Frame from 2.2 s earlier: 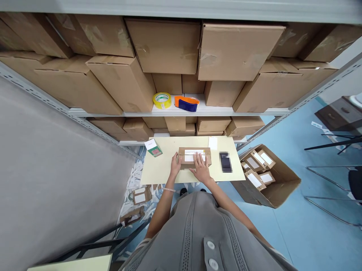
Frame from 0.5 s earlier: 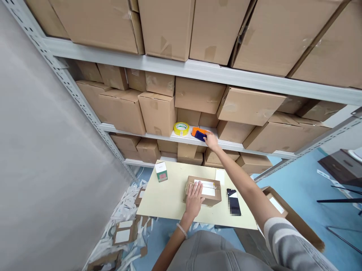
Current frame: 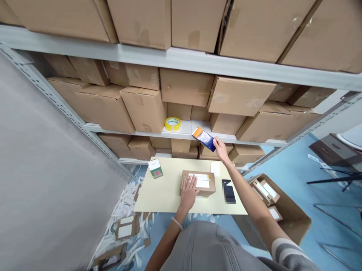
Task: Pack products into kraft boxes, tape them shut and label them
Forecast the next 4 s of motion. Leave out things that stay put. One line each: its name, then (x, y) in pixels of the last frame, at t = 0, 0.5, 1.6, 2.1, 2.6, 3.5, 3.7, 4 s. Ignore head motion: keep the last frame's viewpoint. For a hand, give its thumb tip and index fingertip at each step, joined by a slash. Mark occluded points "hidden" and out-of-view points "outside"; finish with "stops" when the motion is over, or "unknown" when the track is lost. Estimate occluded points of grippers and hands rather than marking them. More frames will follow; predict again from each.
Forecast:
orange and blue tape dispenser: (205, 139) (216, 176) (213, 178) (211, 178) (205, 176) stops
right hand: (214, 139)/(212, 143) (224, 168)/(228, 176) (222, 170)/(225, 179) (219, 171)/(225, 178) (212, 166)/(219, 174) (211, 169)/(216, 177) stops

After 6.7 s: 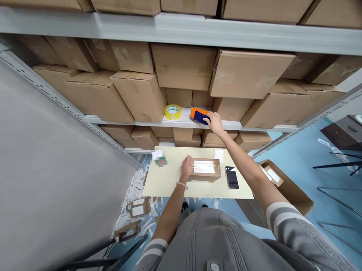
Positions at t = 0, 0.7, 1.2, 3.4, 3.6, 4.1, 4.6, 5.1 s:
small kraft box with white label: (204, 169) (204, 168) (203, 168) (206, 165) (208, 162) (207, 161) (210, 160) (203, 163)
left hand: (190, 158)/(192, 160) (190, 158)/(192, 159) (189, 157)/(189, 157) (171, 161)/(181, 162) (170, 157)/(179, 157) (175, 156)/(185, 154) (169, 157)/(181, 156) (174, 161)/(183, 162)
right hand: (203, 117)/(204, 117) (212, 151)/(214, 149) (217, 156)/(218, 157) (232, 162)/(223, 163) (245, 162)/(233, 164) (242, 162)/(232, 162) (241, 163)/(231, 163) (233, 164)/(225, 164)

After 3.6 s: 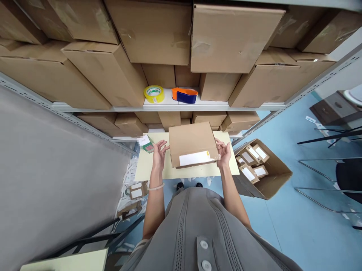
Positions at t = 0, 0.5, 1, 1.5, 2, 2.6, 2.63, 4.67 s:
small kraft box with white label: (193, 145) (191, 144) (194, 143) (189, 146) (166, 159) outside outside outside
left hand: (153, 143)/(164, 142) (157, 141)/(170, 139) (151, 143)/(165, 141) (158, 147)/(169, 147) (134, 174)/(145, 168) outside outside outside
right hand: (229, 142)/(218, 145) (226, 143)/(217, 143) (225, 144)/(216, 144) (218, 145)/(211, 145) (191, 150)/(186, 152) outside/(96, 268) outside unknown

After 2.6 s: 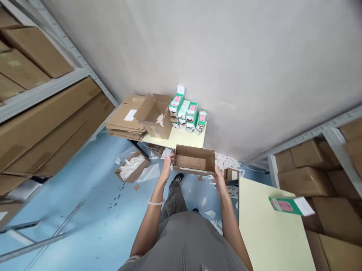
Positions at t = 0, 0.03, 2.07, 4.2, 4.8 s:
small kraft box with white label: (195, 160) (192, 158) (184, 110) (187, 115) (184, 116)
bunch of white paper strips: hidden hidden (159, 113) (180, 116) (178, 117)
handful of crumpled white packing paper: hidden hidden hidden (158, 121) (158, 102)
left hand: (168, 154)/(175, 155) (167, 152)/(174, 152) (162, 110)/(163, 108) (165, 120)/(165, 119) (159, 103)/(161, 103)
right hand: (214, 165)/(212, 162) (212, 163)/(210, 160) (195, 110)/(192, 119) (199, 116)/(196, 126) (197, 117)/(194, 128)

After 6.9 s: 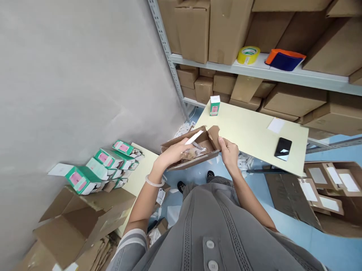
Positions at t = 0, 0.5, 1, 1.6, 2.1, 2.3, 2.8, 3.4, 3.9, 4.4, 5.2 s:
small kraft box with white label: (193, 148) (233, 126) (242, 100) (245, 97) (250, 115) (251, 115) (251, 115) (251, 115) (251, 115) (252, 117) (247, 121)
green and pink product box: (214, 106) (214, 106) (214, 106) (214, 106) (215, 106) (217, 106) (235, 97) (252, 116) (246, 124) (247, 119) (247, 119)
handful of crumpled white packing paper: (188, 140) (222, 138) (242, 125) (243, 120) (243, 122) (243, 122) hidden hidden hidden hidden hidden
right hand: (221, 138)/(217, 148) (257, 133)/(248, 141) (263, 118)/(257, 125) (265, 112)/(258, 121) (264, 129)/(261, 133) (268, 131)/(270, 134) (262, 102)/(263, 101) (268, 122)/(262, 125) (260, 130)/(258, 131) (271, 130)/(270, 128) (259, 141)/(260, 131)

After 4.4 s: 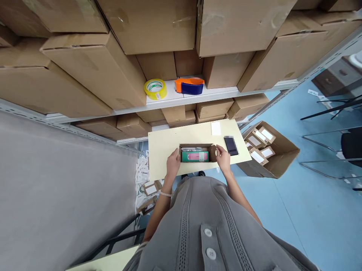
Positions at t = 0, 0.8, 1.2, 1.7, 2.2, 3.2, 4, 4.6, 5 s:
small kraft box with white label: (198, 154) (196, 155) (196, 150) (196, 150) (194, 149) (195, 151) (190, 144) stops
orange and blue tape dispenser: (189, 86) (189, 86) (189, 86) (189, 86) (189, 86) (189, 86) (188, 87) (195, 101) (202, 136)
left hand: (178, 156)/(179, 148) (183, 165)/(184, 154) (187, 157)/(185, 151) (184, 154)/(182, 152) (184, 153)/(180, 150) (191, 158)/(194, 147) (188, 150)/(190, 139) stops
right hand: (218, 151)/(216, 145) (215, 161)/(210, 150) (209, 154)/(209, 148) (210, 149)/(208, 146) (195, 144)/(194, 138) (195, 156)/(195, 146) (193, 88)/(193, 85) (200, 93)/(205, 103) (207, 125)/(213, 134)

